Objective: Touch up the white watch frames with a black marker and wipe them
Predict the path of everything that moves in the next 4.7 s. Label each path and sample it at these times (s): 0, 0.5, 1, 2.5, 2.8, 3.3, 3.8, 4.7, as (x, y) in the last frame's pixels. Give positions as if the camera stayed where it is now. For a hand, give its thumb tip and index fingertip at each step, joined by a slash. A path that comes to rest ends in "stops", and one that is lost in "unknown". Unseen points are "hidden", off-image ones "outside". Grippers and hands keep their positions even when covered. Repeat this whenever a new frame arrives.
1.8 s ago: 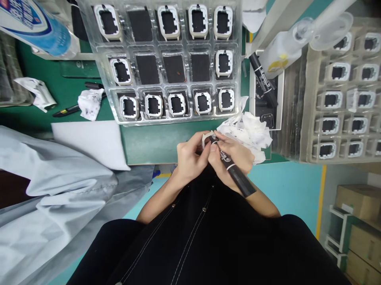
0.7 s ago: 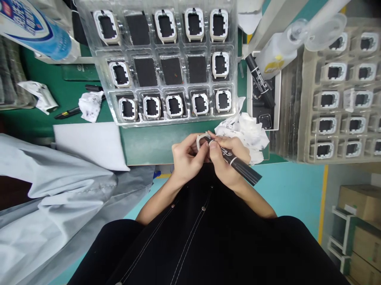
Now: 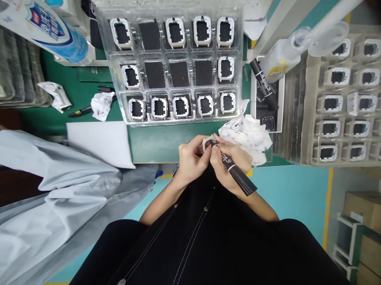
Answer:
black marker: (235, 170) (236, 170) (243, 166) (238, 169) (240, 165) (243, 178) (239, 181) (245, 166)
left hand: (214, 147)/(214, 144) (213, 144)/(212, 146) (224, 145)/(215, 143) (219, 147)/(210, 148) (223, 147)/(210, 148) (217, 150)/(211, 146) (212, 147)/(204, 149) (223, 146)/(214, 145)
right hand: (212, 149)/(211, 149) (213, 148)/(211, 148) (217, 149)/(219, 147) (213, 149)/(214, 149) (214, 147)/(217, 146) (213, 155)/(217, 150) (208, 157)/(211, 154) (219, 151)/(223, 148)

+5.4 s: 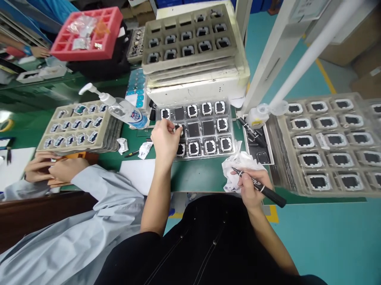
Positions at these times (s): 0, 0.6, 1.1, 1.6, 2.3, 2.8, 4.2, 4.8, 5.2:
black marker: (260, 187) (262, 188) (262, 187) (263, 186) (264, 188) (249, 197) (229, 185) stops
white watch frame: (222, 124) (222, 124) (225, 124) (226, 122) (191, 137) (206, 164) (210, 169) stops
left hand: (180, 128)/(172, 130) (222, 126)/(216, 126) (227, 127)/(220, 119) (227, 126)/(222, 122) (200, 142)/(189, 130) (215, 166)/(209, 159) (213, 168)/(214, 171) (213, 169)/(211, 176) (213, 169)/(213, 173)
right hand: (241, 174)/(244, 174) (245, 175)/(247, 175) (245, 173)/(248, 175) (246, 172)/(250, 174) (247, 174)/(251, 175) (227, 178)/(233, 176) (213, 172)/(213, 173) stops

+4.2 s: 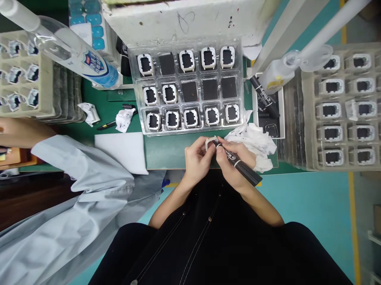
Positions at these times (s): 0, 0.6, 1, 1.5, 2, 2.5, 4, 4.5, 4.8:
black marker: (238, 163) (233, 167) (236, 164) (237, 163) (237, 163) (236, 163) (235, 163) (268, 170) (252, 152)
stained white wiping cloth: (255, 142) (255, 142) (255, 142) (255, 142) (255, 142) (255, 142) (255, 142) (255, 142) (240, 144)
left hand: (216, 144)/(216, 146) (216, 144)/(213, 152) (216, 144)/(215, 149) (216, 144)/(212, 151) (215, 143)/(212, 150) (215, 143)/(211, 151) (219, 143)/(210, 152) (215, 140)/(210, 143) (217, 142)/(212, 145)
right hand: (218, 148)/(218, 149) (217, 148)/(213, 149) (217, 147)/(215, 149) (218, 146)/(217, 148) (217, 147)/(216, 148) (218, 146)/(217, 148) (214, 148)/(214, 149) (249, 152)/(255, 146) (238, 145)/(240, 135)

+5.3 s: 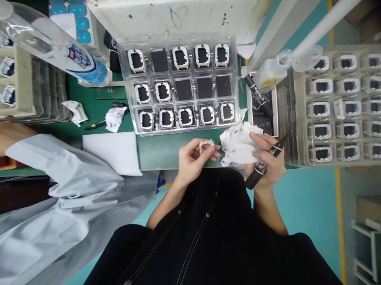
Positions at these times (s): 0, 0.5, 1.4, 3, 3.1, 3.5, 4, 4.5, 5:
black marker: (265, 163) (264, 167) hidden hidden (320, 56) (314, 59) (309, 85) (302, 120) (302, 127)
white watch frame: (207, 147) (222, 152) (220, 148) stops
stained white wiping cloth: (241, 145) (245, 146) hidden hidden (294, 68) (294, 66) (287, 90) (277, 120) (274, 129)
left hand: (217, 147)/(214, 146) (232, 153)/(229, 153) (229, 148)/(228, 148) (227, 150)/(229, 152) (227, 150)/(229, 152) (228, 150)/(230, 153) (227, 150)/(228, 152) (227, 149)/(228, 151) (227, 148)/(228, 149)
right hand: (252, 157)/(250, 157) (250, 161)/(255, 151) unknown

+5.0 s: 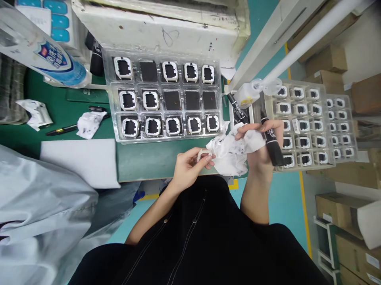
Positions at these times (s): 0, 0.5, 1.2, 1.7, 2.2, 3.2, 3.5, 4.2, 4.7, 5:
black marker: (271, 139) (272, 139) (267, 140) (263, 141) (264, 146) (232, 164) (230, 164) (242, 161) (241, 159) (244, 159)
stained white wiping cloth: (251, 140) (253, 143) (249, 141) (247, 138) (246, 139) (220, 154) (218, 154) (225, 156) (226, 155) (225, 153)
left hand: (213, 156)/(213, 157) (213, 156)/(213, 157) (212, 155)/(212, 156) (213, 156)/(213, 157) (212, 156)/(213, 156) (211, 154)/(210, 157) (209, 155)/(209, 160) (214, 154)/(208, 155) stops
right hand: (254, 133)/(262, 134) (252, 136)/(262, 133) (248, 136)/(259, 137) (247, 136)/(252, 134) (249, 132)/(256, 146) (214, 157)/(225, 165) (214, 160)/(223, 164) (224, 151)/(232, 161) (223, 151)/(231, 152) (225, 148)/(234, 154)

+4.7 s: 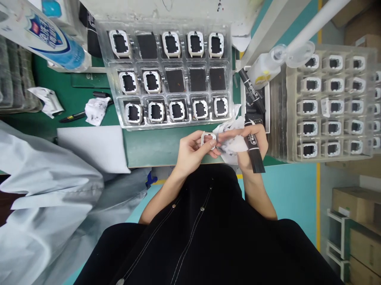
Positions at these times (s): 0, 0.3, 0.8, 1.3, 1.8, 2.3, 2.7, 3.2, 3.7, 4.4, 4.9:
black marker: (253, 146) (256, 147) (245, 151) (240, 154) (245, 153) (238, 152) (235, 153) (243, 151) (237, 150) (236, 148) (248, 147)
stained white wiping cloth: (235, 142) (235, 140) (227, 141) (223, 143) (227, 140) (225, 137) (222, 137) (227, 136) (221, 137) (220, 135) (229, 135)
right hand: (233, 138)/(242, 139) (235, 134)/(245, 142) (217, 136)/(237, 148) (213, 142)/(232, 152) (219, 136)/(239, 150) (219, 135)/(233, 148) (214, 135)/(230, 147) (224, 129)/(238, 146) (213, 135)/(230, 144) (211, 133)/(229, 143) (225, 128)/(241, 143)

